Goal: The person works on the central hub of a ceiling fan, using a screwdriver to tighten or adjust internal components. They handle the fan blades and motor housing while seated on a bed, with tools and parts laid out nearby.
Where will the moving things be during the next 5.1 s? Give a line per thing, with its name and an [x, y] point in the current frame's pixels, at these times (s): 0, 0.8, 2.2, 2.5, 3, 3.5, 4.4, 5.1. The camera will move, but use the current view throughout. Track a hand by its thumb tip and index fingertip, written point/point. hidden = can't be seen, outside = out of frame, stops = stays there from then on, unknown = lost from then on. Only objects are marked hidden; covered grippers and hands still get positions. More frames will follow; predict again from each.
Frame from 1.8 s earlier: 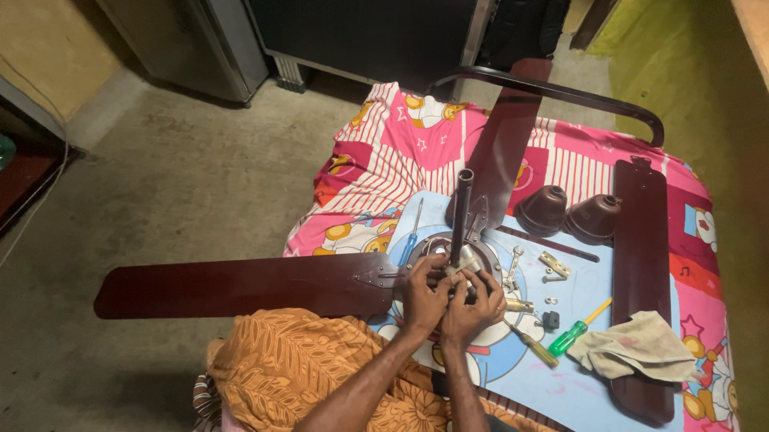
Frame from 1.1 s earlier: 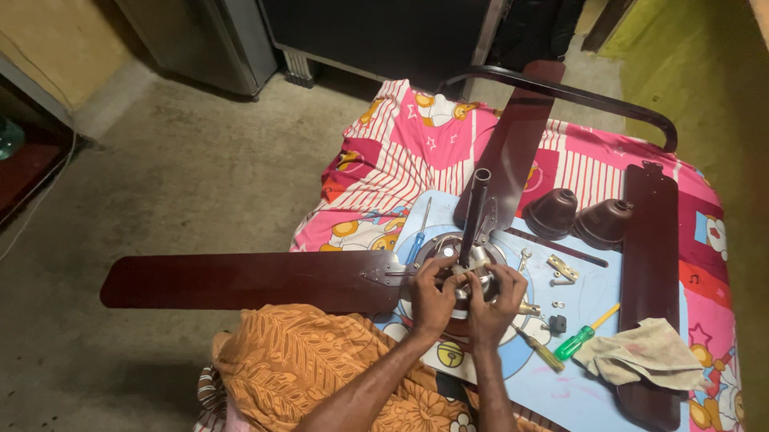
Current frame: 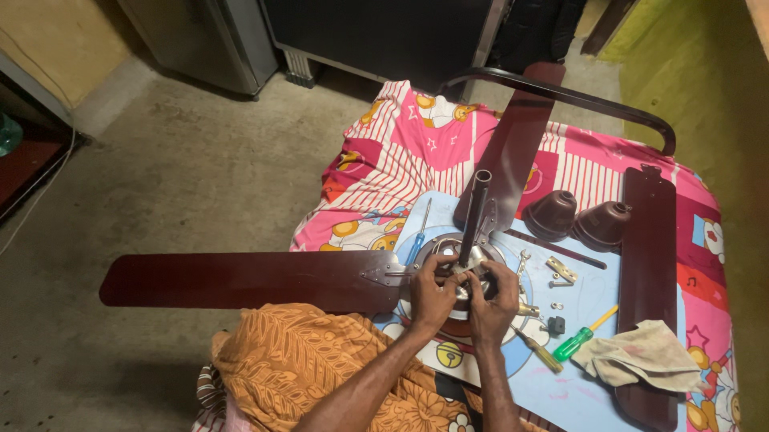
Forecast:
green-handled screwdriver with yellow shaft: [585, 334] [585, 334] [523, 336] stops
right hand: [469, 275]/[485, 264] [512, 294]/[525, 282] [530, 354]/[540, 341] [527, 357]/[539, 342] [529, 354]/[541, 341] [527, 354]/[540, 338] [527, 353]/[539, 338] [529, 347]/[538, 337]

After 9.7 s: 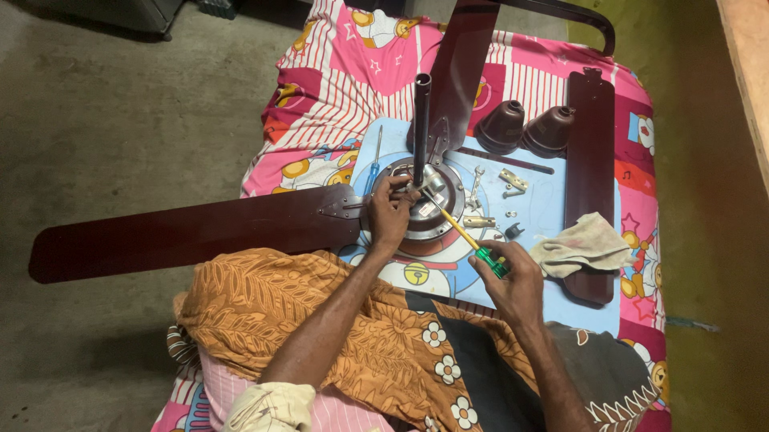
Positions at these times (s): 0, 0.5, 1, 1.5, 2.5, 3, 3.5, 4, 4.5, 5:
right hand: [471, 262]/[479, 246] [472, 261]/[480, 246] [476, 252]/[484, 240] [471, 250]/[473, 247] [461, 255]/[477, 246] [465, 253]/[479, 250] [470, 249]/[480, 255] [471, 248]/[478, 257] [473, 243]/[477, 253] [472, 242]/[479, 248]

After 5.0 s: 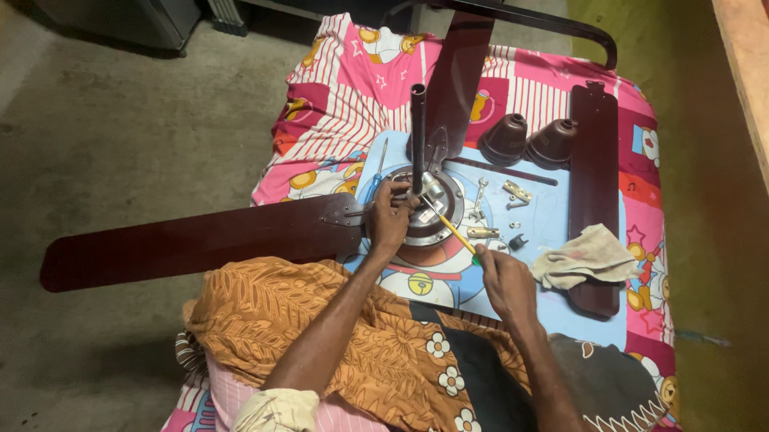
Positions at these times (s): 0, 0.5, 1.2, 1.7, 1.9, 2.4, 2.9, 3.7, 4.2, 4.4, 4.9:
left hand: [417, 199]/[407, 188] [417, 198]/[406, 187] [421, 204]/[399, 167] [405, 249]/[394, 177] [390, 249]/[377, 177] [381, 233]/[371, 204] [379, 230]/[372, 202] [372, 225]/[373, 198] [414, 231]/[395, 171] [432, 211]/[418, 164] [430, 204]/[423, 179]
right hand: [475, 251]/[481, 258] [462, 257]/[479, 252] [468, 260]/[477, 259] [479, 266]/[486, 260] [487, 260]/[487, 250] [488, 255]/[489, 250] [480, 263]/[484, 254] stops

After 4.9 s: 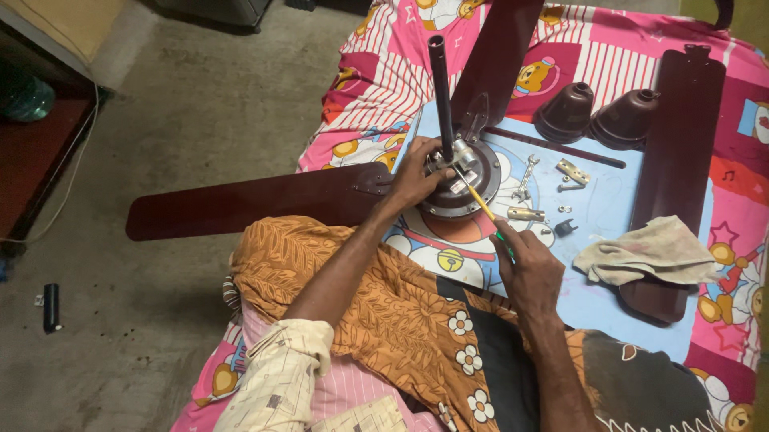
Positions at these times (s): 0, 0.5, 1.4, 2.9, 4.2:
green-handled screwdriver with yellow shaft: [493, 217] [494, 224] [478, 229] [507, 228] [576, 212]
left hand: [455, 173]/[451, 147] [450, 172]/[455, 146] [454, 165]/[448, 146] [456, 168]/[446, 147] [459, 157]/[443, 148]
right hand: [494, 241]/[498, 222] [495, 233]/[497, 217] [476, 234]/[477, 220] [508, 234]/[507, 227] [557, 225]/[566, 212]

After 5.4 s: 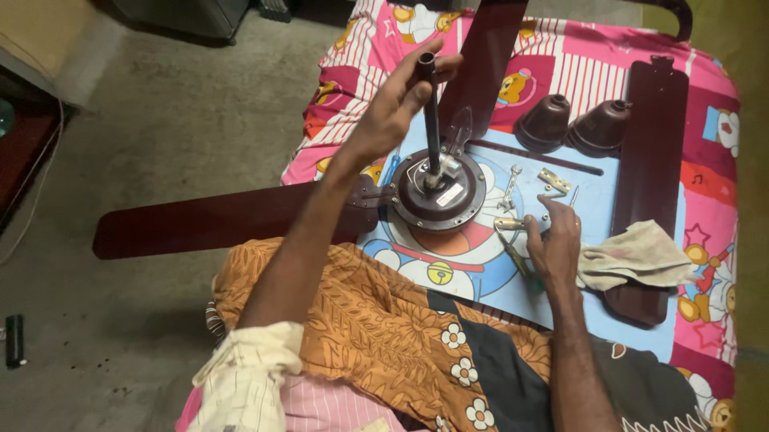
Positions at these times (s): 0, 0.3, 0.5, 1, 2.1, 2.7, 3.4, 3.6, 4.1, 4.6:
left hand: [430, 86]/[438, 54] [439, 78]/[435, 63] [440, 76]/[424, 62] [460, 38]/[441, 79] [441, 58]/[465, 45] [444, 62]/[444, 51] [440, 65]/[450, 88] [458, 50]/[451, 94] [475, 50]/[464, 91] [447, 60]/[436, 101]

